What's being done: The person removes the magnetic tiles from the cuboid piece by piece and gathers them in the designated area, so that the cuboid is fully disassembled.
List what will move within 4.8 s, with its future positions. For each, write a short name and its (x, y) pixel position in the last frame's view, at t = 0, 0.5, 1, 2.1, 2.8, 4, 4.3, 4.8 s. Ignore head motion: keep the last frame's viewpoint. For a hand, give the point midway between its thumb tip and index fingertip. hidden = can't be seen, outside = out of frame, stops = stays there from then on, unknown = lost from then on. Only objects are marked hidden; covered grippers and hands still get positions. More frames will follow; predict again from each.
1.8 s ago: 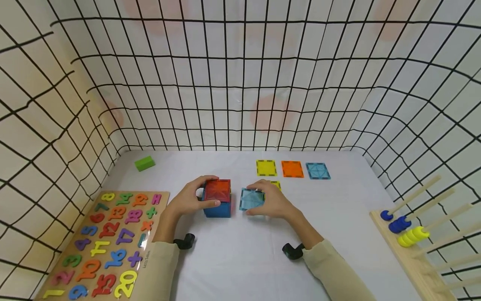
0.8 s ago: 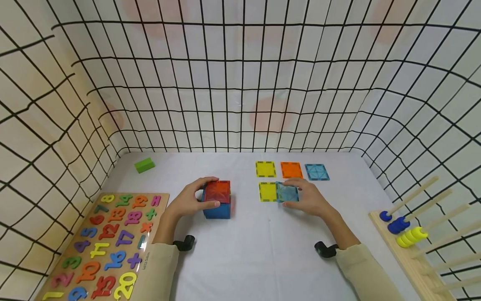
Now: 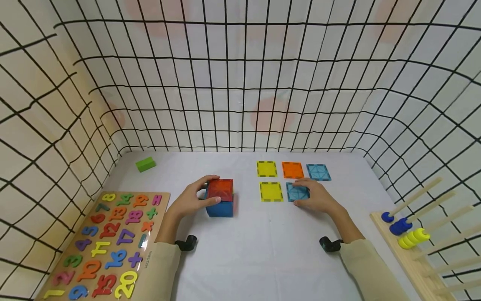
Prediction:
right hand: (296, 193) (297, 191) (288, 187) (249, 189) (241, 189) (231, 189) stops

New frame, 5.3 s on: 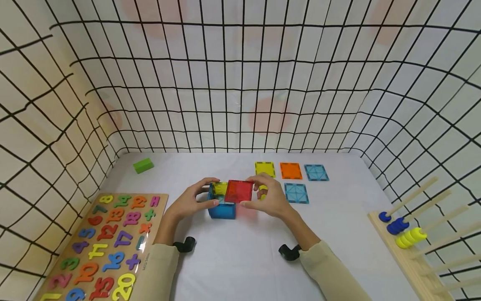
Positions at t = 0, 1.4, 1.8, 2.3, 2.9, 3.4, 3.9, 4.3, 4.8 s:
red square tile: (239, 191) (322, 189) (326, 193) stops
yellow square tile: (220, 189) (220, 189) (220, 189) (220, 189) (220, 189) (227, 189) (228, 188) stops
light blue patterned square tile: (222, 200) (222, 200) (222, 200) (222, 200) (222, 200) (228, 200) stops
right hand: (247, 191) (329, 185) (334, 189) (335, 192) (333, 185) (306, 181) (272, 191) (250, 196) (241, 200)

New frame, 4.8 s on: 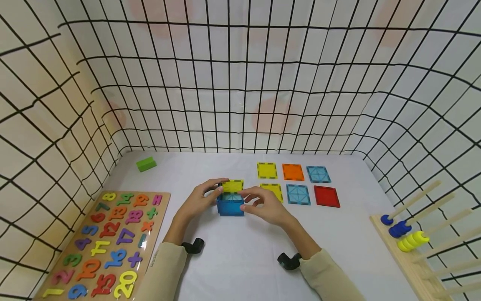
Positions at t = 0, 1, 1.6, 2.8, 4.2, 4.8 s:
blue square tile: (231, 208) (231, 208) (233, 209) (258, 206) (276, 220) (273, 222)
right hand: (243, 200) (230, 204) (233, 206) (263, 196) (282, 214) (283, 205)

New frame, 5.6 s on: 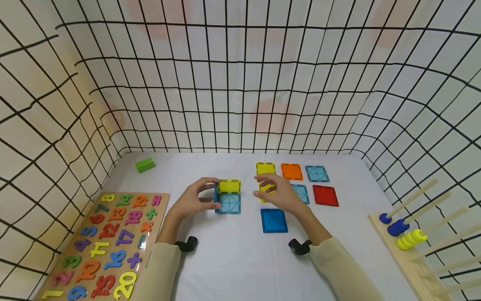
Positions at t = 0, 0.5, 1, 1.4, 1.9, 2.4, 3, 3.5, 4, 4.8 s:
yellow square tile: (229, 186) (229, 186) (230, 186) (229, 187) (229, 186) (230, 186) (238, 183) (252, 188) (277, 196) (304, 217)
right hand: (257, 186) (246, 179) (240, 180) (235, 181) (229, 183) (231, 183) (244, 179) (258, 180) (285, 189) (312, 208)

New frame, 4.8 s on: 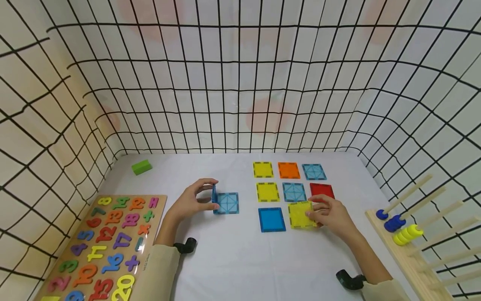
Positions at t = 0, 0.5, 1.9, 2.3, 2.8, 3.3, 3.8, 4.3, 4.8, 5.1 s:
right hand: (310, 206) (309, 214) (273, 195) (254, 195) (242, 197) (236, 198) (231, 201) (229, 204) (231, 205) (234, 201)

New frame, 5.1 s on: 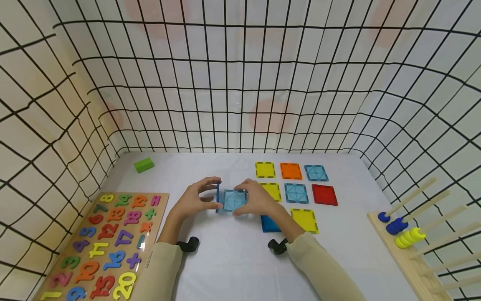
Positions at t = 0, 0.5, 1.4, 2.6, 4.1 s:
light blue patterned square tile: (234, 201) (250, 197) (304, 203) (335, 219) (335, 220)
blue square tile: (218, 196) (218, 195) (217, 195) (218, 195) (257, 223)
left hand: (226, 192) (225, 193) (224, 197) (225, 197) (267, 224)
right hand: (236, 201) (251, 198) (305, 204) (335, 220) (335, 221)

